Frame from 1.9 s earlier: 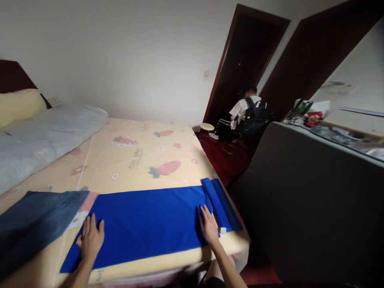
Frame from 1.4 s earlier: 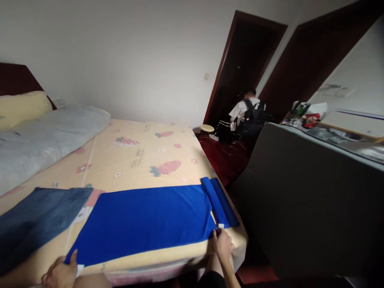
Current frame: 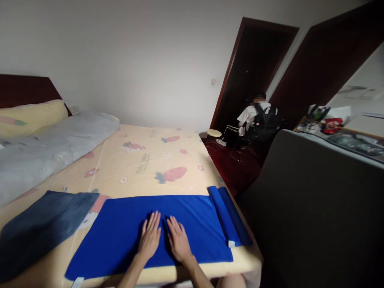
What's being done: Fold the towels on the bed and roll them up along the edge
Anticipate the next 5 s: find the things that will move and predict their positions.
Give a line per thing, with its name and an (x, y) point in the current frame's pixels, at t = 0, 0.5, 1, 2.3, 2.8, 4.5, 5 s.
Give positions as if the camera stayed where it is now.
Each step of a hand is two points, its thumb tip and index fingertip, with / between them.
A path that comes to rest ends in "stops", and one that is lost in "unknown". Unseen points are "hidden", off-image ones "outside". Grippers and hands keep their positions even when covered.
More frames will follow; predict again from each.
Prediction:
bright blue towel: (156, 230) (155, 227) (156, 229) (154, 230) (153, 232) (157, 229) (162, 216)
left hand: (155, 229)/(158, 215) (119, 207)/(114, 200) (159, 214)/(159, 204) (145, 253)/(142, 236) (131, 249)/(130, 231) (163, 197)/(165, 195) (153, 172)/(151, 177)
right hand: (172, 234)/(169, 220) (200, 205)/(204, 197) (173, 214)/(174, 204) (178, 253)/(180, 237) (194, 247)/(195, 232) unknown

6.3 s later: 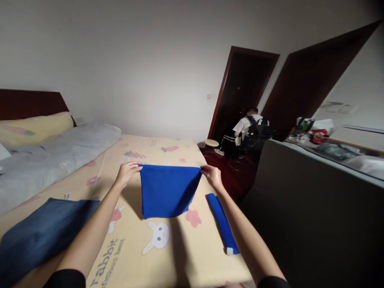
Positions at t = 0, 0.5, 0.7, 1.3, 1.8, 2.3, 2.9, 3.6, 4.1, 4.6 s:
bright blue towel: (169, 189) (168, 190) (168, 223) (167, 230) (167, 232) (167, 232) (168, 233) (167, 225) (167, 231) (168, 233)
left hand: (145, 168)/(141, 164) (135, 199)/(134, 198) (136, 254)/(136, 253) (157, 259)/(163, 250) (153, 263)/(158, 242) (152, 255)/(155, 238) (158, 231)/(161, 220) (155, 203)/(151, 196) (162, 252)/(166, 236) (132, 273)/(139, 266)
right hand: (199, 169)/(199, 168) (204, 195)/(204, 197) (202, 247)/(201, 250) (172, 259)/(167, 245) (182, 262)/(180, 244) (183, 253)/(183, 238) (180, 235)/(179, 221) (183, 203)/(186, 196) (171, 249)/(171, 235) (203, 271)/(196, 263)

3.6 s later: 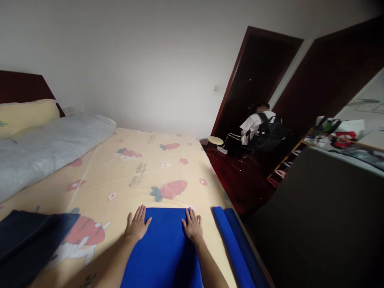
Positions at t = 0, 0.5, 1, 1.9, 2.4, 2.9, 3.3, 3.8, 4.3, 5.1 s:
bright blue towel: (163, 248) (162, 259) (164, 264) (162, 258) (162, 259) (163, 254) (162, 254) (162, 259) (160, 263) (162, 260)
left hand: (149, 217)/(145, 206) outside/(161, 267) outside outside outside outside outside outside outside outside
right hand: (184, 218)/(187, 208) (166, 287)/(168, 269) outside outside outside outside outside outside outside outside

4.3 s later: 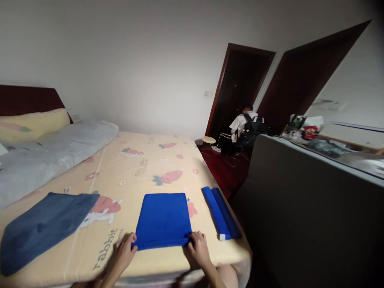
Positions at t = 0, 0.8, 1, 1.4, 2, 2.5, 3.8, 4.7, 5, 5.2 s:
left hand: (131, 246)/(136, 242) (147, 250)/(151, 239) (154, 252)/(159, 236) (161, 250)/(166, 236) (157, 241)/(160, 228) (161, 236)/(164, 225) (134, 246)/(142, 241) (158, 240)/(162, 229) (153, 238)/(160, 228) (161, 234)/(164, 224)
right hand: (193, 242)/(189, 240) (180, 252)/(175, 236) (171, 250)/(170, 235) (169, 247)/(167, 235) (174, 237)/(173, 227) (172, 235)/(171, 225) (192, 242)/(188, 238) (170, 238)/(167, 228) (175, 234)/(173, 223) (169, 232)/(167, 223)

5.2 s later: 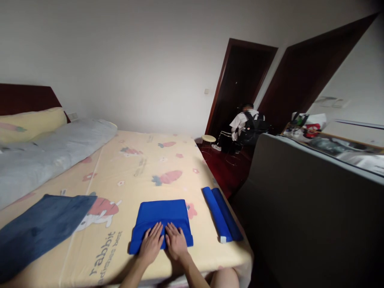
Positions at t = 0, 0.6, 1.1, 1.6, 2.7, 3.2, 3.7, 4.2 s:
left hand: (160, 237)/(163, 226) (145, 254)/(154, 242) (135, 249)/(143, 246) (155, 248)/(165, 235) (156, 241)/(163, 234) (147, 240)/(153, 230) (135, 249)/(145, 237) (137, 249)/(147, 239)
right hand: (169, 235)/(167, 225) (189, 251)/(179, 241) (190, 247)/(185, 244) (172, 248)/(165, 237) (165, 239)/(162, 229) (182, 235)/(178, 227) (189, 244)/(182, 234) (181, 245)/(176, 236)

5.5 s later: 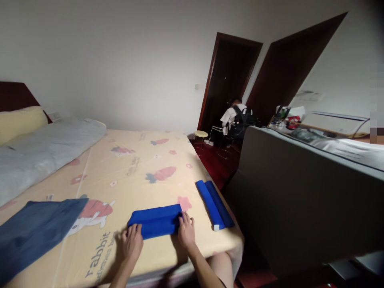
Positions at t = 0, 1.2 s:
left hand: (139, 235)/(144, 226) (144, 222)/(145, 213)
right hand: (179, 227)/(175, 221) (173, 218)/(174, 209)

